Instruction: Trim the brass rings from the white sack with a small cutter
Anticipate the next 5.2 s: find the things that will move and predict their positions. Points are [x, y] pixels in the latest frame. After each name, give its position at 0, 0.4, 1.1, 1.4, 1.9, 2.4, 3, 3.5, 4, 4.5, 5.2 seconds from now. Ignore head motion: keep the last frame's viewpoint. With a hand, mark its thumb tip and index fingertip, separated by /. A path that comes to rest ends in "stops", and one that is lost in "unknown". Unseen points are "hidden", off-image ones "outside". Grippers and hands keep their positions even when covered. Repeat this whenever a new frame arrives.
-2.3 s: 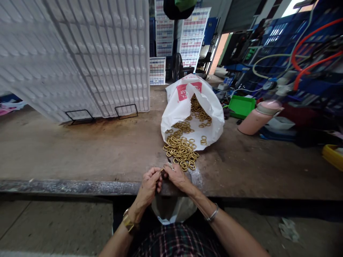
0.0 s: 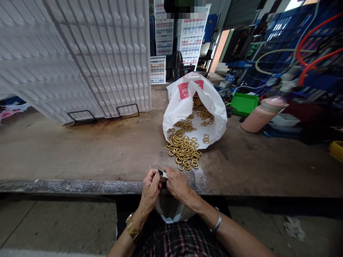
small white-handled cutter: [163, 174] [163, 174] [171, 163] [195, 135] [191, 135] [185, 143] [179, 167] [180, 164] [176, 162] [175, 161] [168, 164]
handful of brass rings: [160, 181] [160, 182] [153, 185] [152, 184] [150, 185] [158, 178] [168, 184] [166, 182] [165, 180] [163, 178] [161, 183]
brass ring: hidden hidden hidden hidden hidden [181, 144] [171, 170] [172, 170] [168, 168] [166, 166] [164, 170]
left hand: [161, 171]/[160, 177] [159, 172]/[159, 178] [155, 170]/[157, 176] [156, 172]/[157, 169] [153, 172]/[153, 176] [161, 166]/[161, 166] [171, 170]/[168, 176] [173, 170]/[171, 177] [167, 166]/[167, 172] [166, 165]/[167, 172] [164, 170]/[165, 178]
right hand: [170, 178]/[165, 175] [169, 178]/[165, 175] [177, 167]/[171, 164] [197, 139]/[195, 135] [196, 138]/[195, 136] [183, 144]/[179, 142] [172, 167]/[172, 169] [173, 164]/[176, 172] [168, 160]/[170, 168] [169, 159]/[168, 165] [176, 169]/[171, 168]

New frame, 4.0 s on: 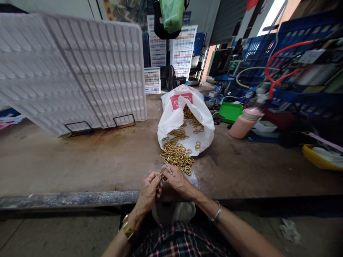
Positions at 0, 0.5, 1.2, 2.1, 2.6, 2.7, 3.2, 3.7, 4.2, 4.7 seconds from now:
small white-handled cutter: [169, 170] [169, 169] [163, 172] [164, 154] [163, 164] [163, 166] [164, 163] [164, 164] [163, 167] [160, 172]
handful of brass rings: [159, 188] [157, 186] [156, 191] [151, 187] [156, 178] hidden hidden hidden hidden hidden
brass ring: hidden hidden hidden hidden [161, 168] [160, 171] [158, 170] [158, 169] [158, 171] [157, 175]
left hand: [161, 174]/[162, 180] [160, 173]/[161, 180] [158, 178]/[160, 185] [152, 175]/[152, 179] [157, 165]/[157, 166] [159, 167]/[160, 171] [157, 167]/[159, 171] [158, 169]/[158, 173] [157, 170]/[157, 174] [157, 171]/[157, 176]
right hand: [162, 168]/[164, 176] [163, 167]/[162, 173] [170, 177]/[166, 176] [168, 156]/[166, 153] [164, 166]/[161, 167] [162, 168]/[160, 169] [160, 164]/[161, 171] [159, 166]/[159, 170] [164, 170]/[162, 171] [167, 174]/[164, 172]

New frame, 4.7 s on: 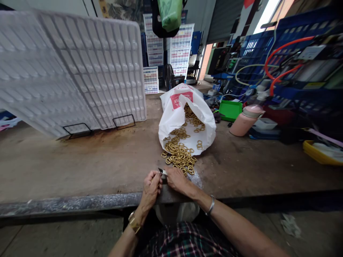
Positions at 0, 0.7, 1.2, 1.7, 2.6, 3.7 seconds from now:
right hand: [170, 174]/[167, 173] [160, 171]/[160, 175] [160, 170]/[161, 174] [162, 172]/[161, 175] [161, 170]/[165, 175] [167, 177]/[163, 177]

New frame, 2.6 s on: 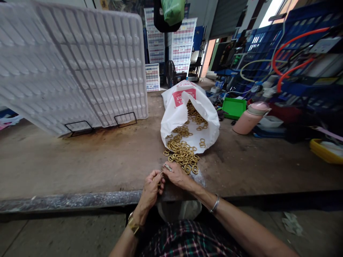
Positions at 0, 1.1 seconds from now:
small white-handled cutter: [168, 167] [165, 174]
right hand: [164, 168]/[167, 174] [170, 176]/[166, 175]

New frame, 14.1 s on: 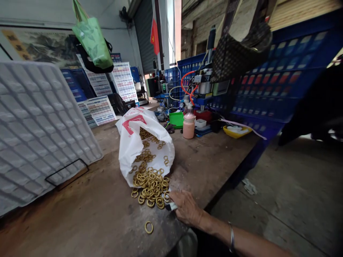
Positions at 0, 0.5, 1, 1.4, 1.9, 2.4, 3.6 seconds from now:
small white-handled cutter: [171, 206] [171, 206] [171, 208] [172, 209] [172, 208] [176, 203] [167, 181]
small cluster of brass rings: [157, 173] [157, 173] [157, 173] [159, 169] [160, 177] [152, 194] [160, 202]
right hand: [178, 207]/[170, 202] [179, 210]/[170, 203] [179, 209]/[170, 202] [181, 212]/[171, 205] [181, 210]/[171, 205] [180, 203]/[173, 201] [168, 183]/[167, 179]

